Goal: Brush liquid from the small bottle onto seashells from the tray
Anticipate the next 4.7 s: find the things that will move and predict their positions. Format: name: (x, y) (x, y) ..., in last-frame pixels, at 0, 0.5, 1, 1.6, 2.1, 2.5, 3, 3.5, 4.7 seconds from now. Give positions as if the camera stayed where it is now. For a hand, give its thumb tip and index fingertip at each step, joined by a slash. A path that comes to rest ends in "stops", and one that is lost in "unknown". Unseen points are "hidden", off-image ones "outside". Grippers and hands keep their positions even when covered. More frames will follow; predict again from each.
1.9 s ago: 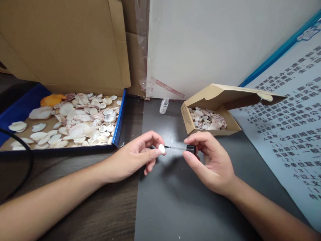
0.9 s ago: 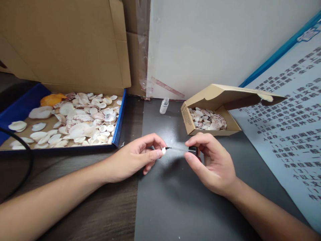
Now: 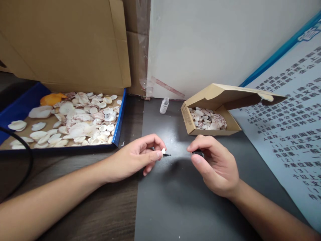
black bottle cap with brush: (191, 155) (188, 153) (186, 153) (186, 154) (187, 155) (185, 151) (186, 151) (187, 152) (188, 153)
left hand: (168, 153)/(164, 153) (166, 152)/(162, 150) (166, 152)/(163, 151) (166, 151)/(162, 152) (166, 151)/(160, 147) (168, 150)/(157, 148) (165, 151)/(157, 149) (164, 152)/(161, 149) (165, 152)/(163, 152)
right hand: (188, 155)/(189, 153) (185, 155)/(186, 151) (185, 154)/(185, 151) (185, 155)/(185, 151) (188, 151)/(184, 150) (184, 153)/(184, 150) (185, 151)/(184, 148) (186, 151)/(184, 148) (186, 153)/(185, 151)

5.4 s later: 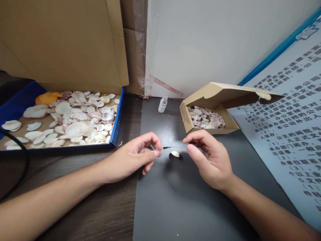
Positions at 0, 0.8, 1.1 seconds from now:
small white seashell: (175, 154) (166, 148) (162, 145)
black bottle cap with brush: (186, 147) (194, 139) (190, 145)
left hand: (163, 152)/(159, 152) (184, 155)/(179, 159) (164, 143)/(161, 148)
right hand: (185, 146)/(184, 145) (203, 134)/(195, 138) (195, 140)/(190, 144)

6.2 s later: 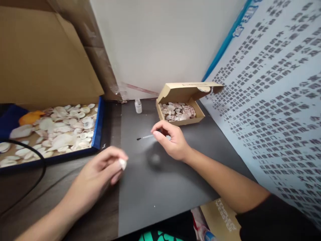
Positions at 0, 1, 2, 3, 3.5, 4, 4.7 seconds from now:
small white seashell: (123, 164) (133, 145) (149, 151) (142, 151) (131, 145) (133, 146) (136, 146)
left hand: (122, 163)/(123, 163) (135, 147)/(132, 148) (134, 152)/(131, 154) (144, 152)/(140, 153) (139, 146)/(132, 149) (136, 149)/(133, 149) (139, 145)/(137, 149)
right hand: (154, 133)/(155, 136) (151, 142)/(150, 139) (149, 135)/(150, 137) (153, 133)/(153, 133) (149, 144)/(148, 142) (148, 143)/(148, 142) (151, 141)/(151, 136)

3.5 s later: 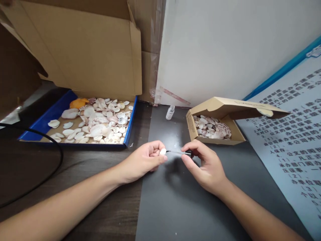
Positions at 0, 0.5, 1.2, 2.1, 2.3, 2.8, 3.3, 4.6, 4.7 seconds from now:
small white seashell: (163, 153) (165, 154) (167, 154) (168, 158) (167, 158) (165, 152) (165, 150) stops
black bottle cap with brush: (184, 154) (183, 153) (185, 153) (186, 147) (185, 152) (183, 150) (185, 148) (184, 153) (183, 152)
left hand: (174, 157)/(161, 156) (170, 159)/(164, 158) (171, 154)/(166, 157) (173, 160)/(166, 163) (174, 160)/(166, 162) (171, 155)/(163, 154) (169, 153)/(163, 153) (165, 151)/(162, 153) (166, 152)/(163, 153)
right hand: (182, 156)/(182, 154) (182, 156)/(182, 155) (184, 154)/(187, 148) (187, 149)/(187, 145) (188, 150)/(186, 146) (184, 153)/(185, 148) (185, 152)/(185, 147) (185, 156)/(184, 153) (183, 156)/(184, 152)

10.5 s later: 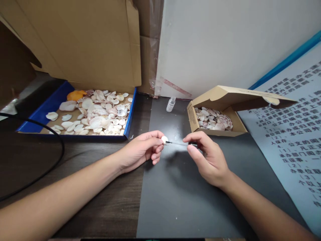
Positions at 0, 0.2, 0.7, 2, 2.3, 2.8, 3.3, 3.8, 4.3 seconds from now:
black bottle cap with brush: (187, 145) (187, 144) (187, 144) (187, 141) (186, 138) (185, 143) (186, 141) stops
left hand: (166, 141)/(165, 143) (166, 142)/(165, 143) (170, 143)/(166, 148) (167, 141)/(164, 145) (167, 144)/(164, 146) (165, 142)/(163, 144) (167, 139)/(164, 144) (165, 134)/(163, 138) (165, 134)/(161, 138)
right hand: (187, 147)/(184, 145) (185, 147)/(185, 144) (187, 146)/(186, 143) (185, 145)/(186, 139) (187, 138)/(184, 138) (184, 144)/(184, 143) (185, 142)/(183, 141) (187, 138)/(184, 140) (185, 140)/(183, 142)

